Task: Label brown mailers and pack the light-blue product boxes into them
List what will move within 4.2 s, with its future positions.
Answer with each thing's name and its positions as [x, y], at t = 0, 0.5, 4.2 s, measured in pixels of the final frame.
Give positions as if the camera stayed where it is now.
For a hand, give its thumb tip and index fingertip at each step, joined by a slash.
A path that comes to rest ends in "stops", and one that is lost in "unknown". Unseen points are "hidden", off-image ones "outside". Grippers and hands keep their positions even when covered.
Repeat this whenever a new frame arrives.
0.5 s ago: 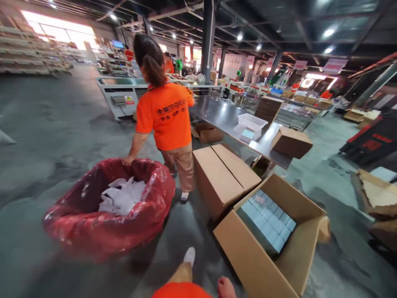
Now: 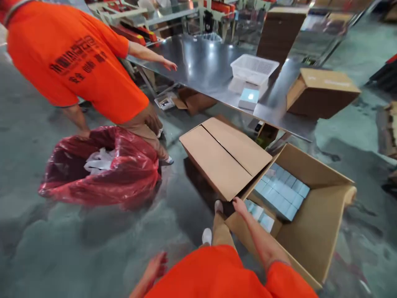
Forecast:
large cardboard carton of light-blue boxes: [225, 157] [229, 143] hidden
right hand: [232, 201]/[233, 200] [244, 165]/[245, 165] [211, 159]/[210, 161]

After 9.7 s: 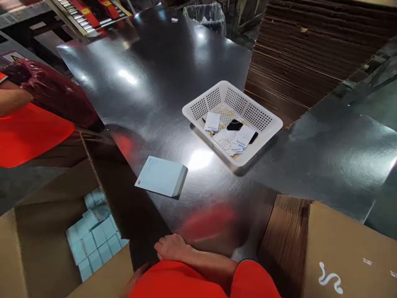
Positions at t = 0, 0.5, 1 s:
right hand: [156, 255]/[160, 250] [158, 255]/[161, 251] [165, 249]/[164, 248]

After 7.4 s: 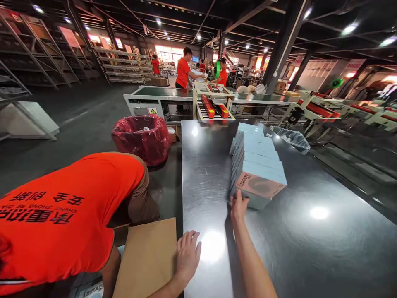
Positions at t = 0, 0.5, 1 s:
stack of light-blue product boxes: [256, 166] [254, 142] [256, 139]
left hand: [196, 241]/[199, 234] [192, 252]/[198, 241] [195, 249]/[200, 239]
right hand: [240, 190]/[244, 192] [247, 161]/[250, 160] [245, 168]/[248, 164]

